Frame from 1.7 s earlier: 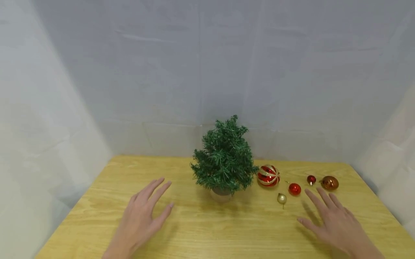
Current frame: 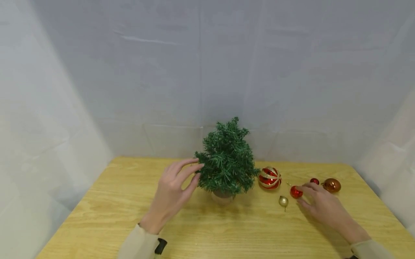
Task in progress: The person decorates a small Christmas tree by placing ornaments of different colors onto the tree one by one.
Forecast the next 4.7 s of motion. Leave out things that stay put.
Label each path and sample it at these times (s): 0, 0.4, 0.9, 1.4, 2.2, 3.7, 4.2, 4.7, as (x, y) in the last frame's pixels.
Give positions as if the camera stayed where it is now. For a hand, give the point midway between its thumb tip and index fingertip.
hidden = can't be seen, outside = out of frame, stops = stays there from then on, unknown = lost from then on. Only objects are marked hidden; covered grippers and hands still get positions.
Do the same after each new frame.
medium shiny red ball ornament: (296, 192) (296, 191) (298, 192) (303, 194) (312, 190) (298, 187) (290, 188) (282, 189)
right hand: (288, 193) (287, 192) (287, 193) (288, 195) (298, 191) (291, 191) (284, 191) (275, 192)

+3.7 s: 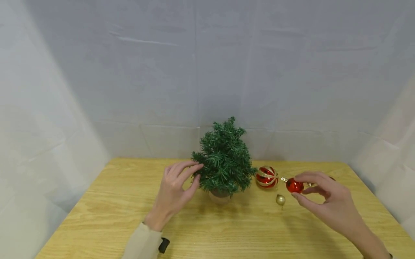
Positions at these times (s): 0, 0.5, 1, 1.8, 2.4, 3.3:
medium shiny red ball ornament: (294, 186) (286, 186) (278, 187) (263, 193) (260, 197) (273, 203)
left hand: (196, 170) (197, 170) (202, 170) (234, 190) (237, 193) (236, 196)
right hand: (288, 189) (280, 189) (271, 191) (255, 196) (253, 200) (249, 200)

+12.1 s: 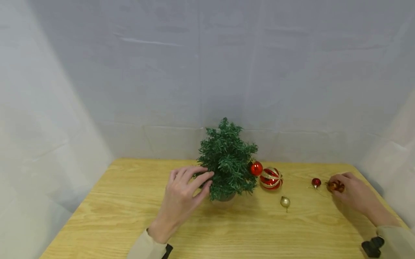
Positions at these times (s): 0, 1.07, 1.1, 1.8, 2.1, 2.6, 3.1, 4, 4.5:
shiny bronze ball ornament: (335, 186) (340, 190) (340, 190) (332, 188) (330, 188) (325, 187) (318, 191) (286, 206) (271, 205)
right hand: (321, 186) (325, 191) (325, 191) (320, 191) (319, 191) (312, 189) (307, 193) (278, 209) (264, 207)

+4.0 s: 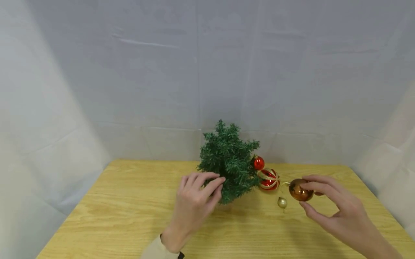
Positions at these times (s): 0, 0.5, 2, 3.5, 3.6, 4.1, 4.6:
shiny bronze ball ornament: (301, 190) (291, 193) (263, 202) (263, 204) (263, 204) (269, 206) (273, 214)
left hand: (217, 181) (216, 180) (237, 198) (238, 202) (237, 202) stops
right hand: (295, 194) (284, 197) (257, 205) (256, 207) (257, 207) (257, 208) (252, 210)

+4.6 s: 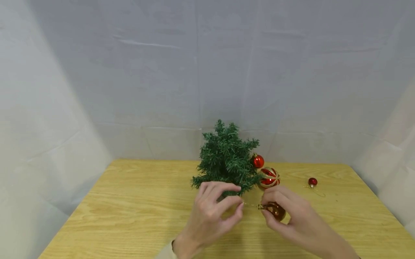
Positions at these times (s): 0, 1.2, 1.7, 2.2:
shiny bronze ball ornament: (274, 211) (268, 213) (266, 215) (257, 213)
right hand: (254, 208) (245, 207) (246, 206) (247, 202)

